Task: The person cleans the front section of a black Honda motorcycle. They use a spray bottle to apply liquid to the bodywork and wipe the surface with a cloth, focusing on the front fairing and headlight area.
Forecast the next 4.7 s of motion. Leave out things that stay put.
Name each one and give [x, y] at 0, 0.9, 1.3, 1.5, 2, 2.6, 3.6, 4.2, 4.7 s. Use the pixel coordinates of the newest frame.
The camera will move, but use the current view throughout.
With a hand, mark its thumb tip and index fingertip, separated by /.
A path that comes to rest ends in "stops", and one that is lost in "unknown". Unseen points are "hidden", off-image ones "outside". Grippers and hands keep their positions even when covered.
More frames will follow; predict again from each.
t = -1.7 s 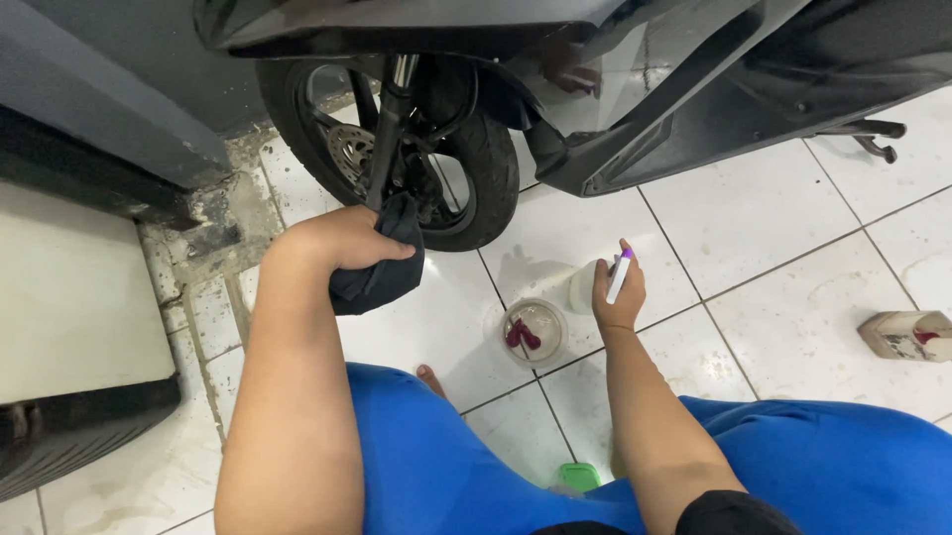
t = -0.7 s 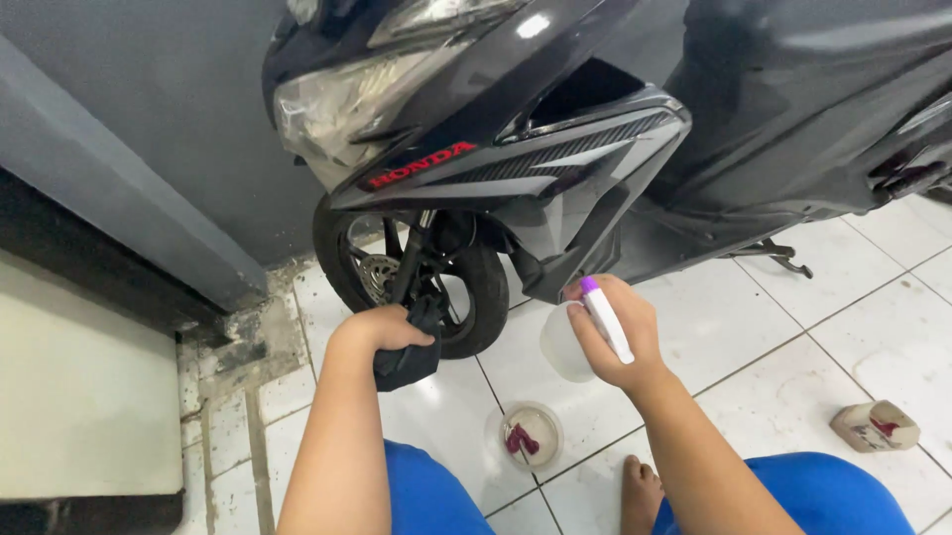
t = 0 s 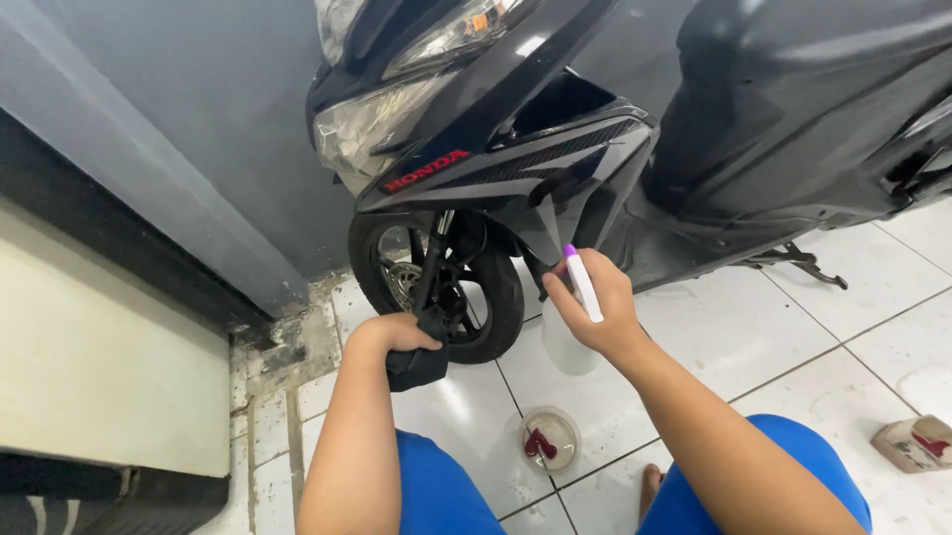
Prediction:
white spray bottle with purple nozzle: [571, 327] [584, 330] [577, 330] [570, 338] [538, 334] [496, 332] [561, 266] [580, 266] [526, 287]
right hand: [546, 272]/[556, 277] [575, 274]/[580, 282] [551, 291]/[559, 296] [544, 301]/[553, 307] [498, 296]/[507, 301] [457, 289]/[466, 292] [542, 179]/[552, 192] [552, 180]/[569, 189] [486, 216]/[504, 224]

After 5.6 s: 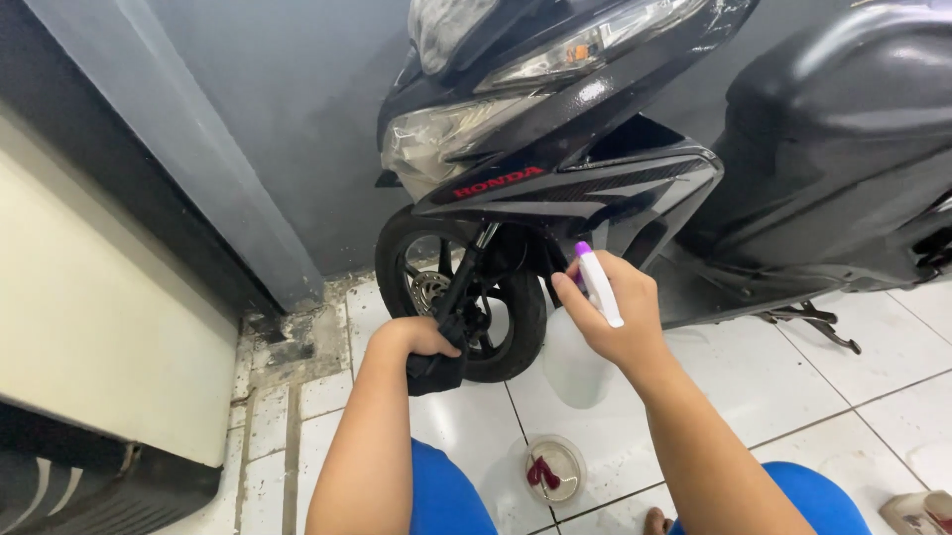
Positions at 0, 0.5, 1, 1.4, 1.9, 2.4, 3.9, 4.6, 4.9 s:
white spray bottle with purple nozzle: [580, 342] [616, 353] [609, 373] [602, 396] [597, 423] stops
left hand: [467, 357]/[440, 341] [475, 359]/[448, 340] [484, 359]/[448, 340] [485, 360]/[448, 343] [471, 360]/[437, 357] [471, 358]/[441, 352] [454, 353]/[431, 360] [462, 355]/[437, 352] [462, 356]/[436, 351]
right hand: [560, 275]/[569, 283] [608, 294]/[614, 305] [601, 336]/[601, 338] [592, 372]/[597, 364] [583, 411]/[604, 400] [591, 469]/[628, 442] [544, 484]/[542, 469] [552, 495]/[551, 473] [556, 492]/[557, 479]

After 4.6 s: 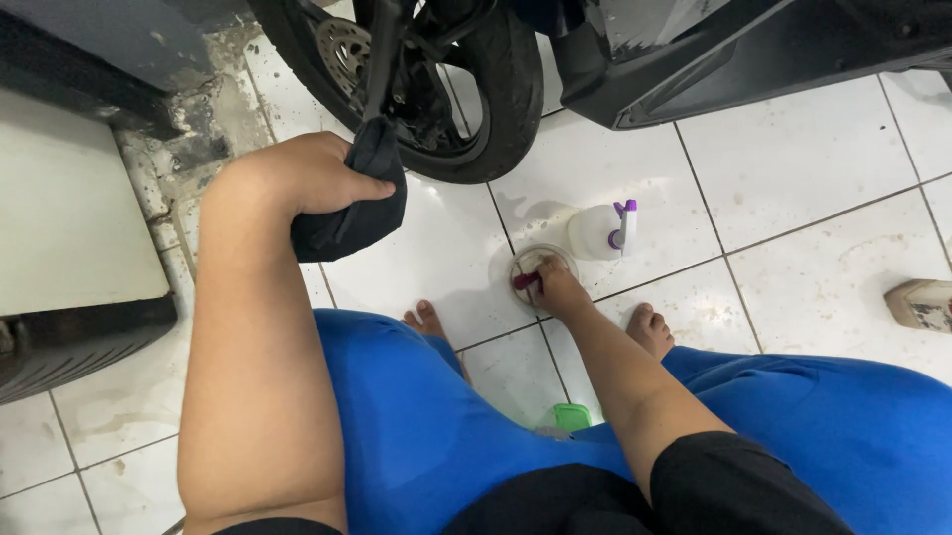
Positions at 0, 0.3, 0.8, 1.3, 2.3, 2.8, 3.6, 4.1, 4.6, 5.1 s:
small dark red cleaning pad: [534, 276] [537, 276] [534, 276] [537, 270] [540, 270] [537, 272] [541, 272] [548, 271] [556, 238] [648, 171]
left hand: [397, 195]/[364, 179] [399, 195]/[363, 176] [396, 191]/[362, 172] [402, 189]/[362, 168] [404, 187]/[364, 166] [400, 181]/[365, 165] [404, 184]/[367, 162] [405, 186]/[369, 161] [401, 189]/[363, 159] [408, 196]/[359, 156]
right hand: [537, 292]/[537, 269] [541, 287]/[543, 272] [544, 287]/[542, 277] [547, 274]/[545, 267] [552, 284]/[546, 272] [545, 277]/[545, 269] [544, 274]/[547, 269] [544, 268]/[549, 259] [558, 235]/[547, 229] [621, 142]/[610, 125]

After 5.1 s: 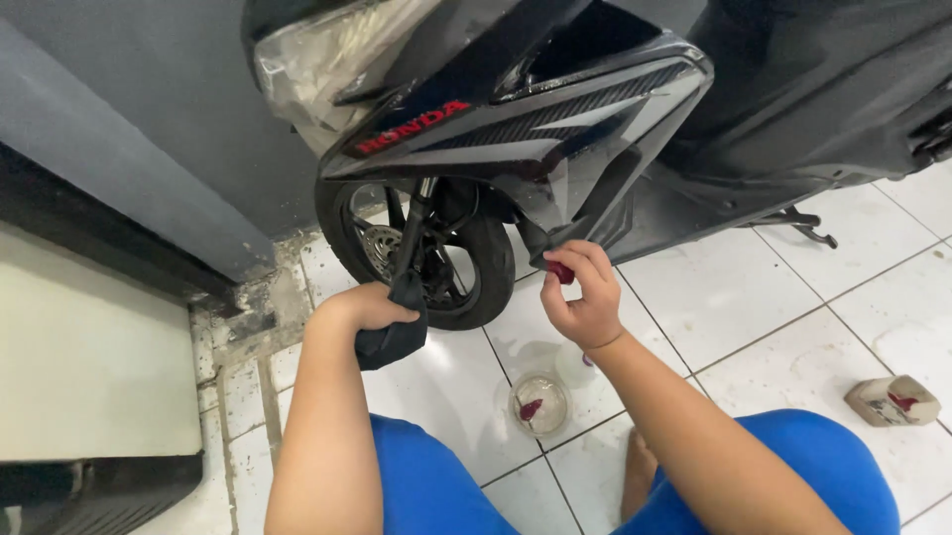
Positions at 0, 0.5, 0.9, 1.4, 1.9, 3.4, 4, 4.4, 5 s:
small dark red cleaning pad: [559, 270] [553, 220] [551, 224] [543, 223] [553, 228] [558, 215] [558, 203] [580, 195] [570, 189]
right hand: [554, 267]/[544, 258] [542, 224]/[551, 215] [535, 227]/[545, 223] [528, 226]/[539, 222] [540, 228]/[554, 225] [546, 217]/[562, 210] [544, 208]/[559, 201] [563, 197]/[578, 191] [554, 191]/[569, 182]

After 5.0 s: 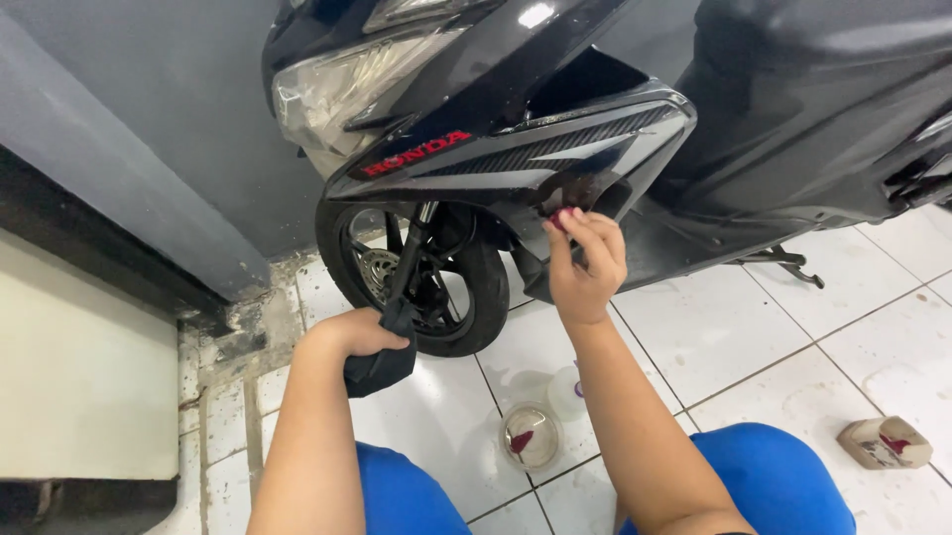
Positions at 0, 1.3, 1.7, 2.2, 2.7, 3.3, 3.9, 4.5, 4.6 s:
small dark red cleaning pad: [565, 217] [594, 191] [595, 191] [603, 179] [607, 178] [615, 176] [615, 163] [606, 168] [621, 156]
right hand: [550, 219]/[565, 210] [582, 190]/[595, 181] [585, 191]/[596, 180] [588, 179]/[604, 169] [590, 178]/[603, 170] [600, 173]/[613, 165] [601, 161]/[616, 150] [592, 164]/[606, 153] [608, 152]/[623, 141]

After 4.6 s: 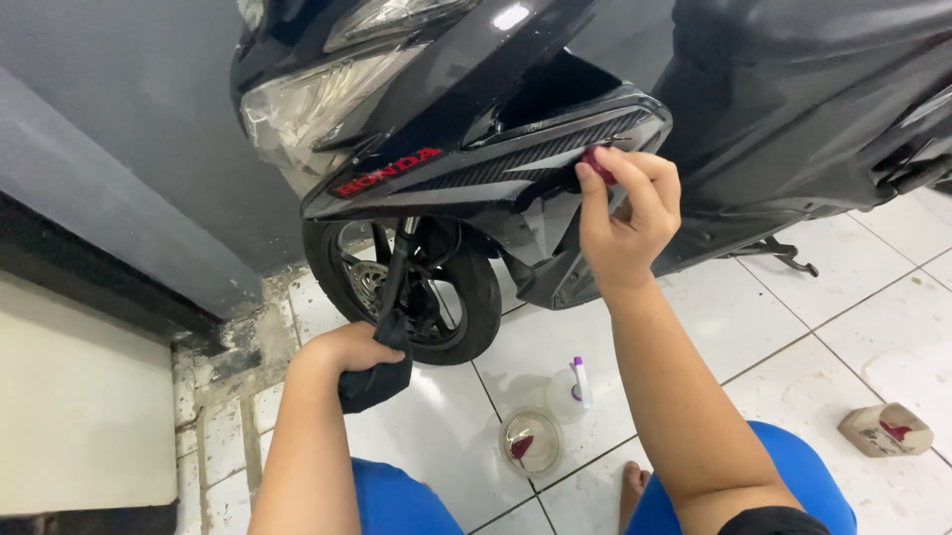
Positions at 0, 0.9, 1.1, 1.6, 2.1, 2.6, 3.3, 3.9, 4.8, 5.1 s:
small dark red cleaning pad: [598, 162] [616, 169] [621, 161] [632, 162] [618, 163] [630, 154] [650, 138] [617, 149] [557, 165] [575, 157]
right hand: [585, 159]/[599, 147] [605, 162]/[619, 153] [607, 157]/[621, 148] [622, 155]/[636, 146] [606, 158]/[618, 149] [618, 145]/[633, 135] [642, 135]/[653, 123] [605, 138]/[617, 128] [540, 159]/[546, 150] [559, 149]/[569, 140]

